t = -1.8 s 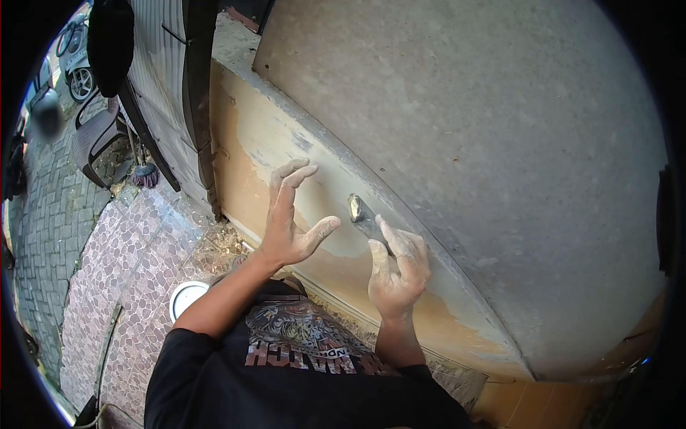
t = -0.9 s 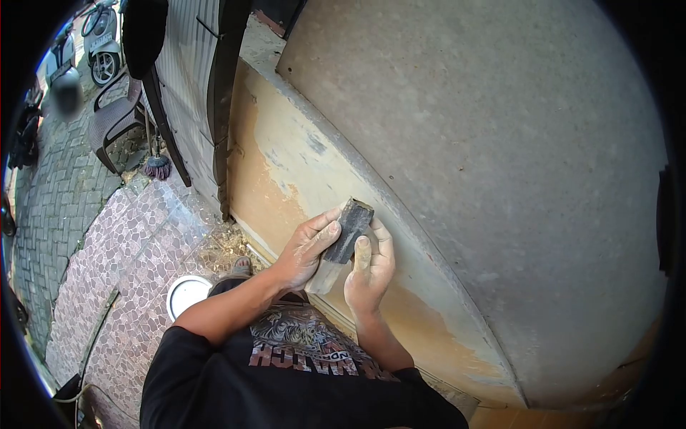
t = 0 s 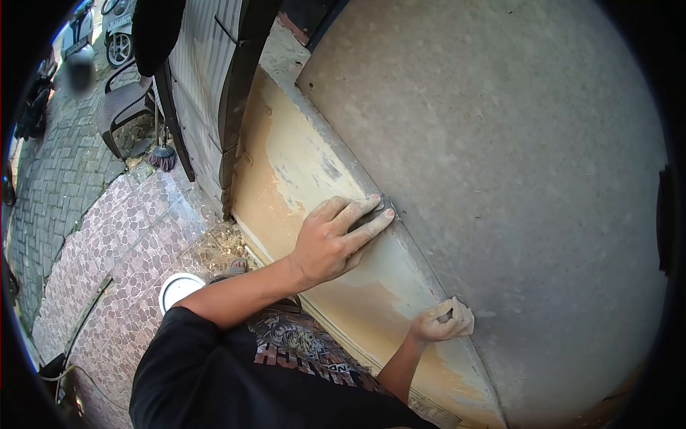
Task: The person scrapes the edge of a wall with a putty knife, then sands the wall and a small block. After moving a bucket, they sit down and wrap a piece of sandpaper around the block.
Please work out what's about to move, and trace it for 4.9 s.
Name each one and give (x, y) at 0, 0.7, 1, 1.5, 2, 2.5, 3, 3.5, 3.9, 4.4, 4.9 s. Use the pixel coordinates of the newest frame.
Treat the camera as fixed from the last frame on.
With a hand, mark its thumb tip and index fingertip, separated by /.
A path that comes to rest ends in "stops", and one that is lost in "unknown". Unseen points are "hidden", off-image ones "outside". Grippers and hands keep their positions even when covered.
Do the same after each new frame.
dark sandpaper sheet: (377, 210) (353, 183) (324, 142) (359, 178) (383, 226) (382, 208) (384, 215) (401, 236) (409, 241) (420, 285) (416, 258)
left hand: (369, 231)/(390, 212) (351, 208)/(364, 185) (331, 164)/(334, 135) (352, 204)/(369, 178) (370, 251)/(395, 233) (374, 235)/(395, 211) (376, 240)/(391, 219) (390, 255)/(406, 235) (397, 262)/(412, 243) (407, 307)/(427, 292) (401, 277)/(421, 261)
right hand: (451, 300)/(454, 299) (450, 299)/(451, 298) (450, 299)/(450, 298) (450, 301)/(450, 298) (449, 300)/(447, 298) (450, 316)/(456, 313) (459, 331)/(463, 326) (449, 330)/(453, 325) stops

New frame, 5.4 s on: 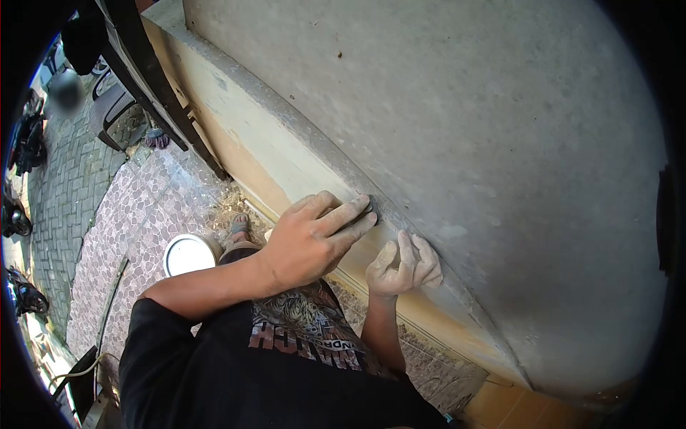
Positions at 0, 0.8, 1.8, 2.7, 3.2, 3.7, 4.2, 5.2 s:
dark sandpaper sheet: (368, 209) (349, 199) (342, 188) (322, 151) (353, 237) (291, 232) (165, 316) (169, 382)
small pale wooden block: hidden hidden hidden hidden hidden (284, 269) (177, 333) hidden
left hand: (348, 237)/(373, 219) (337, 228)/(357, 207) (332, 218)/(346, 195) (312, 176)/(321, 154) (340, 260)/(356, 235) (285, 230)/(287, 207) (166, 309)/(162, 305) (169, 401)/(168, 398)
right hand: (392, 241)/(402, 232) (385, 235)/(398, 228) (385, 233)/(399, 227) (377, 233)/(393, 224) (350, 254)/(375, 238) (312, 268)/(328, 241) (289, 287)/(299, 283) (202, 272)/(222, 269)

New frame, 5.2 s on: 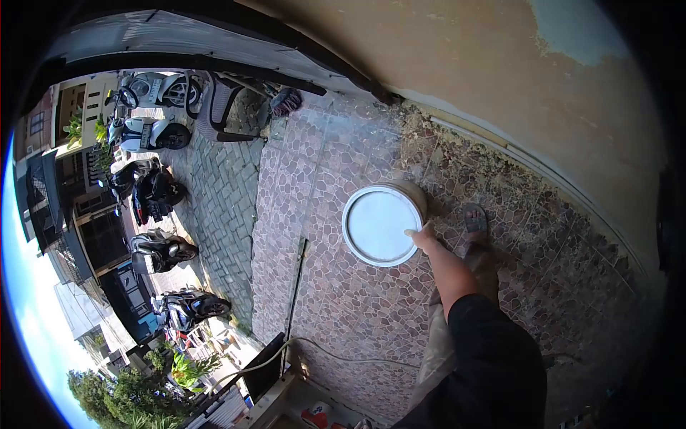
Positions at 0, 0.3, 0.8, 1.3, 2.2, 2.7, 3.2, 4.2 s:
dark sandpaper sheet: (354, 386) (355, 401) (339, 279) (431, 283) (610, 242) (619, 280) hidden hidden
small pale wooden block: hidden hidden (337, 303) (416, 307) (589, 268) (603, 297) (629, 345) hidden
white lidded bucket: (383, 224) (405, 222) (585, 322) (547, 377) (561, 402) (543, 422) (550, 407) hidden
left hand: (351, 403)/(351, 398) (353, 396)/(351, 390) (339, 276)/(334, 264) (439, 279)/(434, 259) (614, 245)/(613, 224) (624, 280)/(620, 276) unknown
right hand: (401, 231)/(428, 218) (429, 234)/(454, 224) (568, 331)/(578, 341) (539, 384)/(535, 390) (539, 415)/(540, 409) (546, 420)/(545, 412) (534, 409)/(534, 407) unknown

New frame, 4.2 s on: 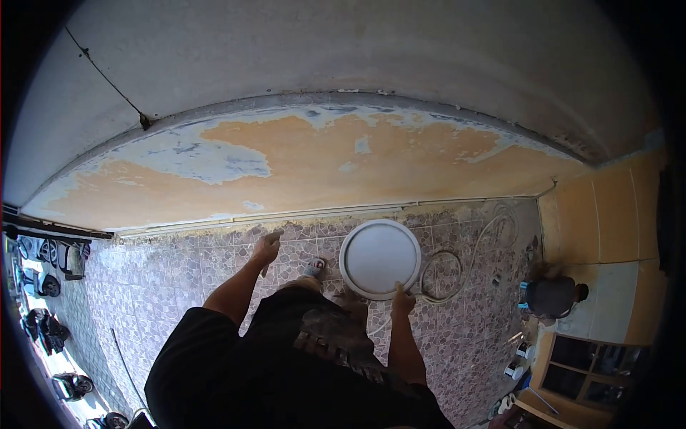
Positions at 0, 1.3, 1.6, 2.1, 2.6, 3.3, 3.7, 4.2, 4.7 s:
dark sandpaper sheet: (274, 238) (261, 226) (281, 218) (307, 230) (311, 231) (334, 218) (334, 218) (335, 217) (323, 217)
small pale wooden block: (265, 267) hidden hidden hidden (322, 245) (333, 231) (335, 232) (338, 233) (331, 230)
white lidded bucket: (379, 261) (327, 264) hidden hidden hidden hidden hidden (324, 262) (324, 262)
left hand: (276, 242)/(280, 231) (264, 236)/(264, 220) (284, 225)/(286, 212) (310, 234)/(304, 219) (316, 236)/(308, 224) (395, 244)/(404, 230) (437, 285)/(447, 280) (324, 211)/(319, 197) (320, 214)/(321, 203)
right hand: (395, 281)/(401, 288) (329, 267)/(325, 261) (319, 266)/(313, 264) (319, 254)/(315, 248) (320, 227)/(308, 234) (341, 214)/(330, 217) (365, 229)/(355, 231) (341, 217)/(331, 220) (332, 219)/(324, 220)

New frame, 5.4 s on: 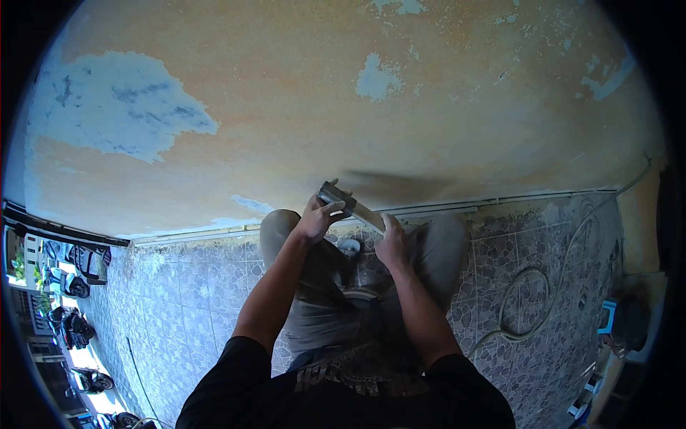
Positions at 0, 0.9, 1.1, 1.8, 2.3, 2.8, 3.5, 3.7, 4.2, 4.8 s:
dark sandpaper sheet: (337, 198) (333, 210) (339, 213) (336, 213) (328, 207) (340, 213) (353, 215) (353, 217) (358, 210) (362, 208)
small pale wooden block: (367, 216) (379, 207) (357, 218) (358, 216) (350, 220) (357, 221) (394, 210) (397, 211) (406, 211) (425, 211)
left hand: (344, 202)/(339, 181) (324, 194)/(336, 198) (330, 195)/(340, 199) (331, 197)/(339, 199) (328, 198)/(336, 197) (337, 200)/(348, 200) (353, 220)/(355, 206) (352, 224)/(356, 209) (349, 215)/(350, 206) (338, 212)/(344, 202)
right hand: (377, 233)/(381, 212) (356, 228)/(363, 223) (358, 241)/(361, 234) (352, 234)/(360, 231) (356, 241)/(360, 232) (357, 239)/(360, 231) (363, 220)/(370, 223) (365, 219)/(371, 221) (371, 217)/(382, 216) (389, 212)/(395, 213)

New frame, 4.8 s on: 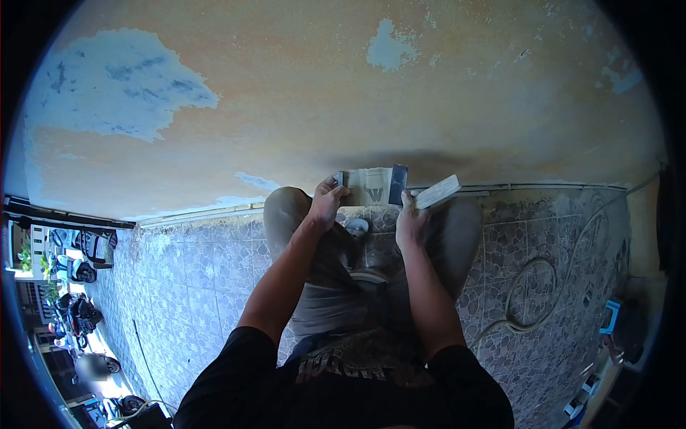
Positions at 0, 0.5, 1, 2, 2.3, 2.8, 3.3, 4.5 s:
dark sandpaper sheet: (372, 187) (366, 216) (353, 226) (360, 220) (363, 220) (363, 225) (364, 224) (368, 213)
small pale wooden block: (437, 192) (394, 200) (363, 198) (371, 198) stops
left hand: (347, 190)/(353, 180) (356, 199)/(362, 181) (351, 188)/(359, 191) (356, 185)/(365, 190) (360, 189)/(363, 189) (361, 194)/(363, 186) stops
right hand: (399, 192)/(406, 193) (382, 198)/(396, 194) (356, 213)/(378, 200) (377, 209)/(381, 190) (376, 206)/(385, 185) (372, 210)/(383, 191) (378, 202)/(385, 190) (384, 195)/(389, 188)

